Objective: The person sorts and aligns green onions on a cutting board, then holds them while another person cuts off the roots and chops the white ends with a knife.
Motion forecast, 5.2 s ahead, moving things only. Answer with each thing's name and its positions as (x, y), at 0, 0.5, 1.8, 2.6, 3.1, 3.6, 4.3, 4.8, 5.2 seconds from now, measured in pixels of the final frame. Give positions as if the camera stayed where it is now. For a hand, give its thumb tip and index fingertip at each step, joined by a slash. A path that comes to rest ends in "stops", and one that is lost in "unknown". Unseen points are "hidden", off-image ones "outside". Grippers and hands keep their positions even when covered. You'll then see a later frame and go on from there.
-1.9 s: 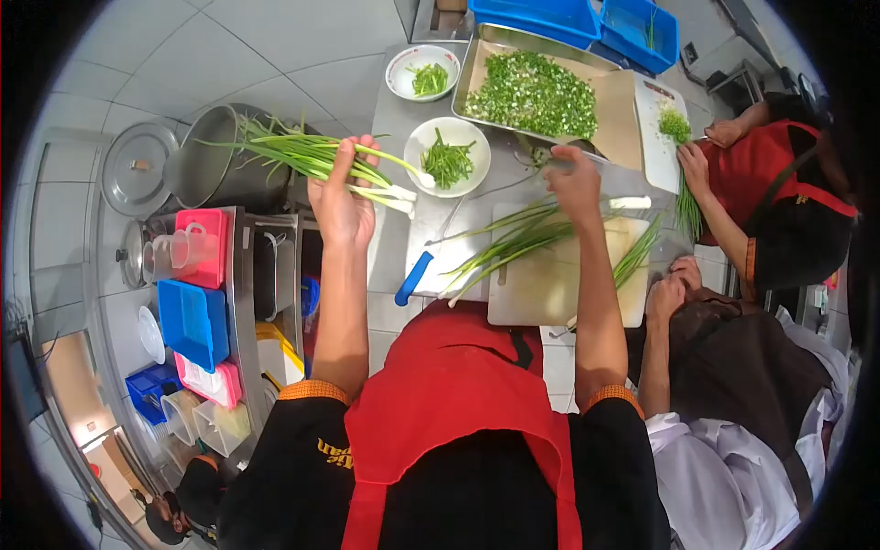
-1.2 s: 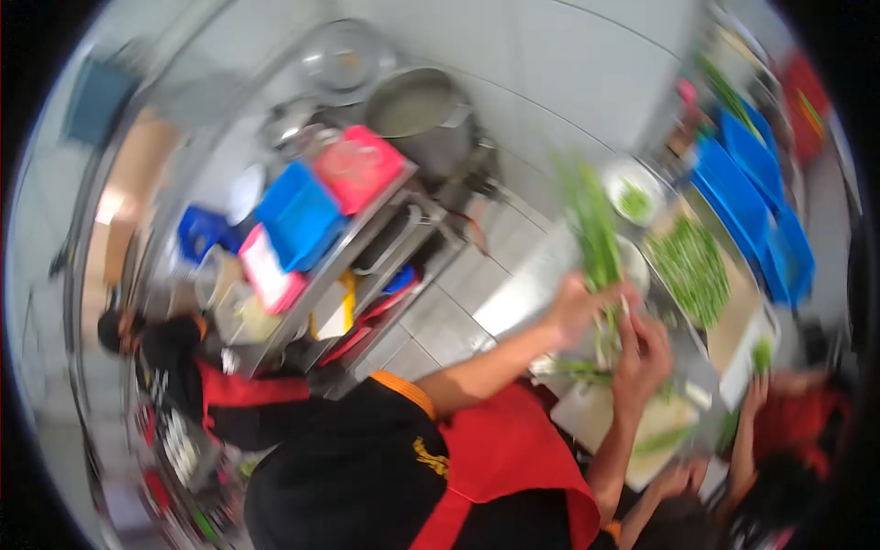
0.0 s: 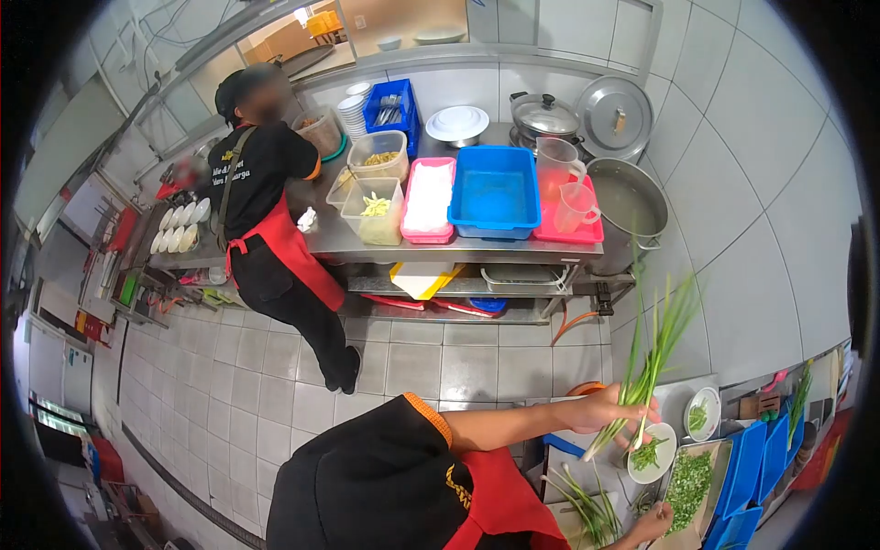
bunch of green onions: (643, 381) (636, 360) (622, 357) (617, 352) (628, 358) (648, 403) (643, 440) (651, 459) (654, 464)
left hand: (646, 410)/(655, 410) (647, 389)/(655, 385) (637, 395)/(639, 387) (633, 374)/(636, 369) (638, 380)/(639, 372) (641, 433)/(634, 433) (630, 463)/(624, 463) (634, 481)/(628, 479) (637, 486)/(632, 483)
right hand: (661, 508)/(666, 508) (653, 439)/(669, 428) (641, 417)/(647, 412) (634, 425)/(641, 418) (619, 443)/(624, 435) (672, 425)/(677, 419) (682, 498)/(677, 496) (680, 512)/(695, 503) (687, 508)/(692, 508)

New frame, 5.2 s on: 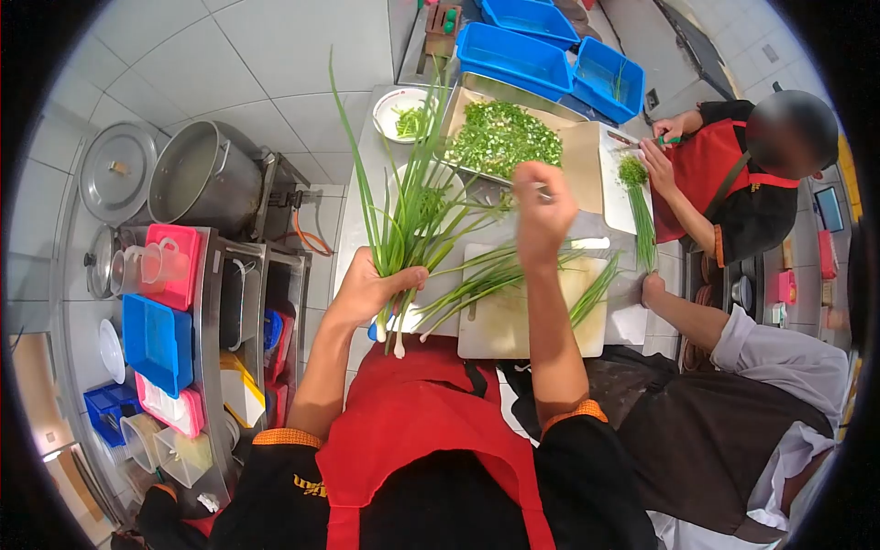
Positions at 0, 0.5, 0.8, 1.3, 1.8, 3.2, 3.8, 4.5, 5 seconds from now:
bunch of green onions: (400, 241) (392, 239) (409, 237) (405, 243) (409, 237) (436, 224) (430, 227) stops
small bunch of green onions: (591, 293) (591, 293) (591, 293) (591, 293) (591, 293) (584, 314) (587, 312) (588, 302) (594, 296)
left hand: (424, 271)/(420, 275) (415, 266)/(412, 267) (427, 263)/(425, 264) (425, 268)/(423, 271) (428, 263)/(426, 265) (470, 246)/(470, 233) (456, 248)/(458, 235) (443, 253)/(448, 241) (448, 256)/(451, 243)
right hand: (500, 180)/(502, 174) (505, 207)/(502, 191) (485, 203)/(489, 196) (526, 192)/(530, 182) (472, 205)/(472, 190) (561, 340)/(556, 339) (550, 343)/(551, 350) (564, 334)/(567, 336) (554, 342)/(564, 341)

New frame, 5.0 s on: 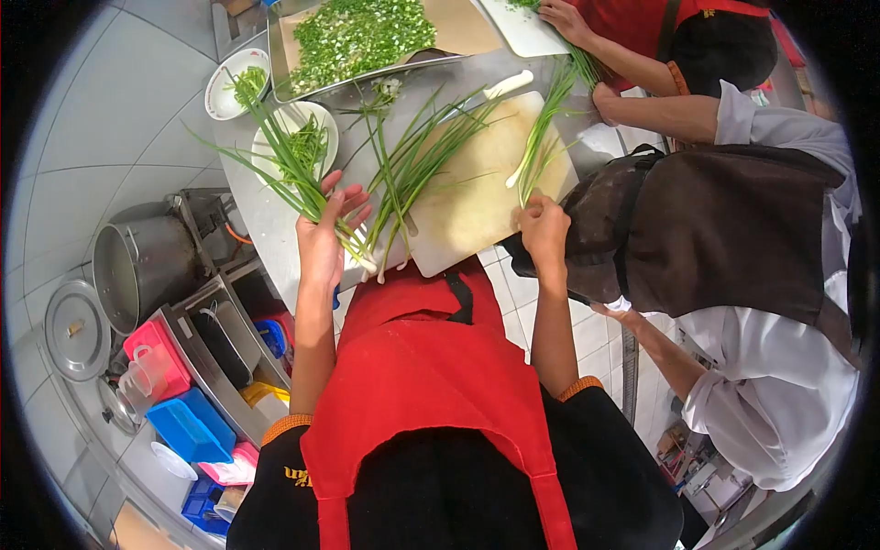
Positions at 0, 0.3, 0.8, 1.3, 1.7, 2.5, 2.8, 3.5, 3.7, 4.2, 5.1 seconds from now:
bunch of green onions: (303, 186) (302, 188) (299, 192) (303, 188) (311, 182) (285, 187) (301, 178) (292, 196) (298, 195) (328, 160) (518, 120)
small bunch of green onions: (539, 140) (542, 130) (534, 131) (526, 145) (503, 148) (503, 148) (503, 148) (503, 148) (503, 148) (503, 148) hidden
left hand: (337, 194)/(339, 176) (338, 195)/(340, 176) (332, 201)/(336, 183) (337, 195)/(341, 177) (322, 190)/(343, 152) (305, 197)/(293, 159) (336, 200)/(326, 158) (314, 242)/(305, 145) (319, 240)/(310, 145) (340, 200)/(341, 156) (534, 33)/(515, 28)
right hand: (519, 210)/(530, 204) (517, 172)/(529, 174) (521, 145)/(532, 155) (514, 196)/(539, 184) (448, 185)/(455, 172) (405, 239)/(408, 232) (384, 230)/(385, 216) (298, 146)/(292, 152) (324, 226)/(320, 186) (366, 213)/(360, 166) (512, 221)/(529, 168)

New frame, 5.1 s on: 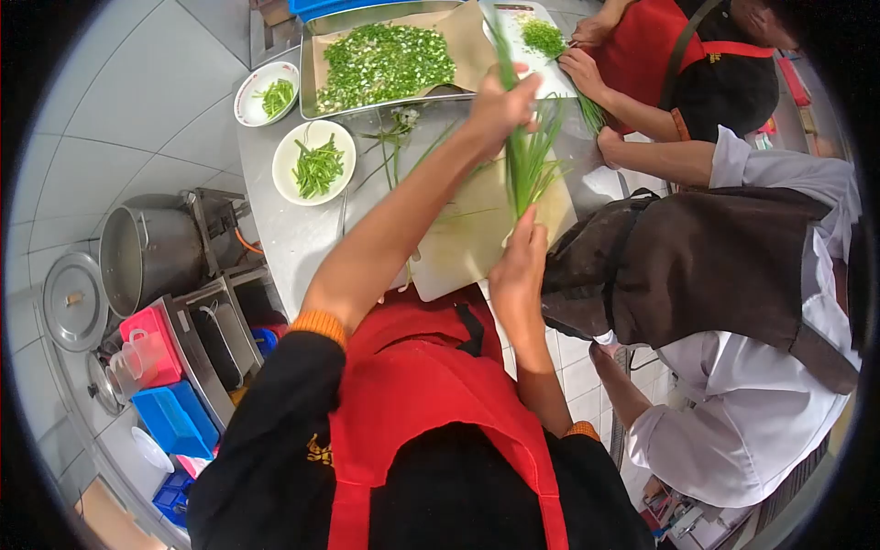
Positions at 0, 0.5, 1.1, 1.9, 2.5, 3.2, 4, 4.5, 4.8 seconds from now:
bunch of green onions: (523, 158) (536, 165) (534, 174) stops
bunch of green onions: (413, 198) (413, 198) (413, 200) (429, 205) (448, 211) (442, 212) (408, 199) (415, 203) (449, 203)
left hand: (542, 77)/(527, 71) (391, 164)/(378, 155) (384, 259)/(367, 223) (417, 256)/(423, 250) (423, 264)/(425, 256) (423, 264)/(431, 259) (410, 251)/(418, 246) (411, 258)/(424, 260) (422, 255)/(438, 256)
right hand: (509, 253)/(528, 204) (513, 207)/(550, 194) (406, 255)/(417, 255) (424, 252)/(419, 248) (438, 257)/(429, 253) (440, 252)/(443, 255) (538, 227)/(532, 237) (506, 127)/(499, 143) (488, 216)/(475, 205)

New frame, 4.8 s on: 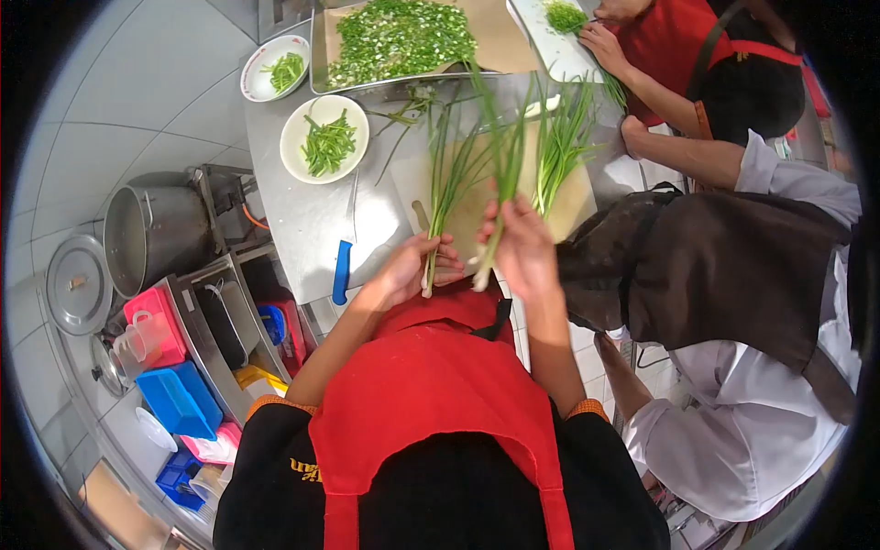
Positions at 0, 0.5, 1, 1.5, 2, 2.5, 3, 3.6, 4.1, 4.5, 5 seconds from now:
bunch of green onions: (467, 186) (457, 201) (452, 198) (469, 199) (320, 233) (285, 206) (513, 147) (498, 165) (484, 173) (478, 171) (502, 131)
left hand: (436, 238)/(452, 239) (440, 245)/(453, 239) (443, 243)/(451, 253) (442, 249)/(444, 261) (293, 313)/(299, 323) (268, 309)/(281, 315) (505, 182)/(506, 189) (495, 209)/(490, 212) (484, 210)/(484, 215) (480, 207)/(479, 211) (487, 157)/(522, 161)
right hand: (509, 202)/(496, 189) (460, 241)/(453, 236) (460, 235)/(458, 239) (522, 155)/(488, 147) (481, 92)/(501, 92) (427, 111)/(433, 95) (535, 199)/(564, 190) (487, 240)/(492, 226) (509, 223)/(519, 226) (513, 227)/(508, 234) (570, 222)/(568, 211)

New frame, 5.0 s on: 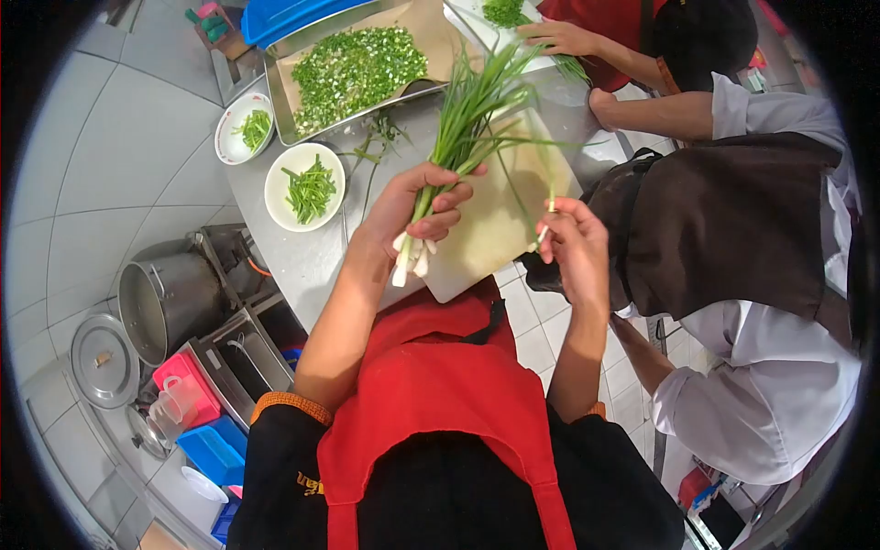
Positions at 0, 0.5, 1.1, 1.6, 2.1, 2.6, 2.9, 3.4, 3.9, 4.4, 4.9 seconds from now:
bunch of green onions: (457, 144) (414, 174) (377, 210) (296, 276) (309, 248) (364, 234) (347, 234) (321, 230) (264, 234) (412, 148) (454, 142)
left hand: (447, 174)/(484, 169) (398, 211)/(448, 191) (356, 272)/(419, 235) (306, 341)/(341, 286) (338, 270)/(343, 249) (383, 253)/(400, 239) (361, 245)/(375, 214) (332, 232)/(345, 192) (260, 232)/(268, 197) (437, 228)/(417, 192) (472, 194)/(458, 166)
right hand: (549, 215)/(546, 203) (539, 199)/(553, 164) (457, 159)/(458, 159) (448, 98)/(450, 113) (443, 163)/(442, 137) (415, 319)/(413, 299) (432, 306)/(427, 296) (395, 311)/(391, 293) (416, 189)/(424, 187) (355, 202)/(359, 152) (405, 188)/(439, 107)

